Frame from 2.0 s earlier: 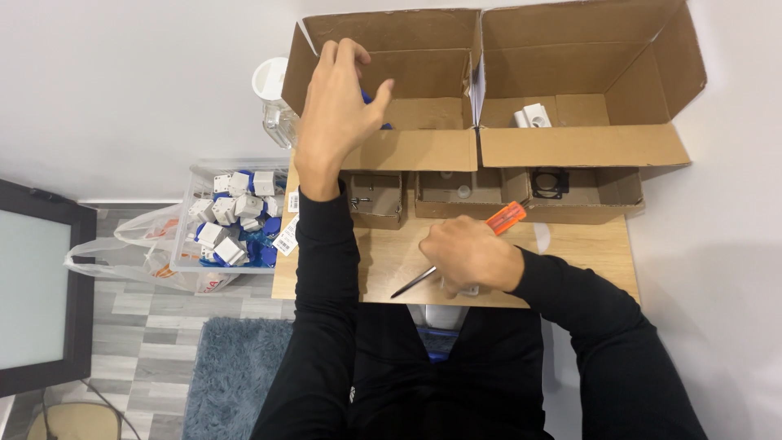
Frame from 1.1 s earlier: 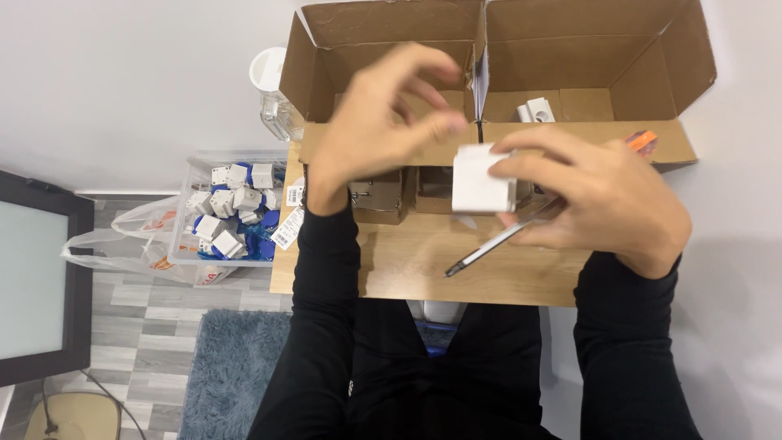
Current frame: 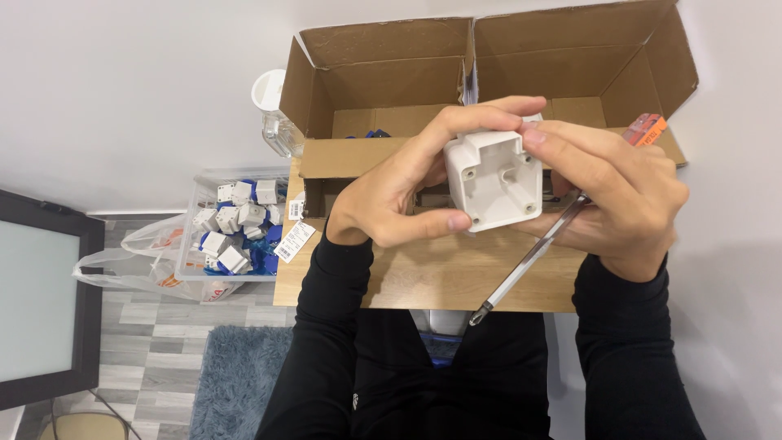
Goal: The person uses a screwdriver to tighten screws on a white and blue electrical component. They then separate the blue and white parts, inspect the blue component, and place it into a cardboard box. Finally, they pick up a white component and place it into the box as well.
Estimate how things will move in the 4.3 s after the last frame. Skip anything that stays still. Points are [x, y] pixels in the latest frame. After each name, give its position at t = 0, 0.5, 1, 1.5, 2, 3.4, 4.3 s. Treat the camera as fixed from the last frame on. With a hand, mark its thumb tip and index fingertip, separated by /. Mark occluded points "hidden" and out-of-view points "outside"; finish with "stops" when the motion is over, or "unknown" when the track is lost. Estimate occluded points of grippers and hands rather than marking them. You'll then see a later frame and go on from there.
white plastic socket housing: [494, 180] [499, 175] [492, 139] [479, 149] [482, 154] [493, 169] [492, 165]
left hand: [474, 220]/[515, 124] [461, 197]/[506, 100] [479, 183]/[450, 64] [486, 190]/[439, 116] [486, 197]/[440, 135] [505, 229]/[440, 159] [504, 222]/[444, 156]
right hand: [497, 196]/[535, 136] [494, 173]/[546, 136] [503, 204]/[563, 120] [516, 157]/[548, 120] [523, 153]/[552, 122] [507, 184]/[549, 122] [508, 177]/[551, 121]

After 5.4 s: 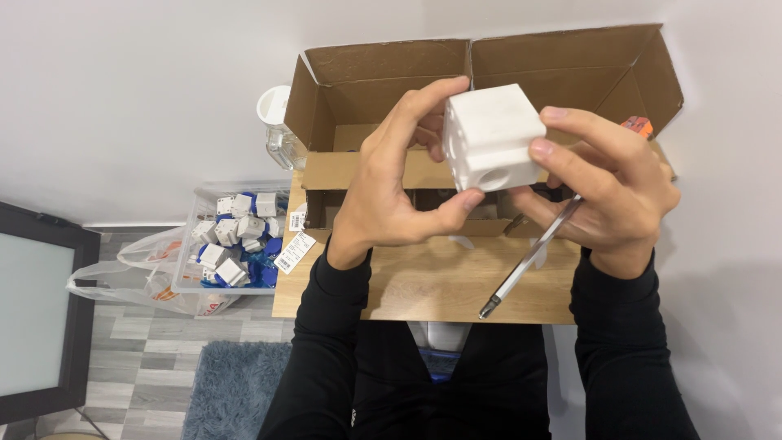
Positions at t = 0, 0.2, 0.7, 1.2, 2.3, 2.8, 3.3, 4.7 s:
white plastic socket housing: [494, 137] [486, 136] [488, 152] [494, 149] [572, 135] [572, 135] hidden hidden
orange-handled screwdriver: [571, 208] [573, 201] [572, 207] [567, 204] [630, 101] [630, 125] [514, 284] [549, 273]
left hand: [479, 193]/[462, 87] [480, 192]/[457, 96] [482, 186]/[483, 109] [483, 182]/[468, 104] [472, 137]/[470, 119] [337, 168]/[328, 152] [242, 216]/[226, 205] [268, 273]/[255, 260]
right hand: [513, 158]/[538, 152] [494, 186]/[555, 116] [495, 198]/[552, 121] [485, 187]/[550, 113] [581, 85]/[635, 36] [602, 109]/[598, 101] [519, 283]/[482, 271] [535, 262]/[521, 262]

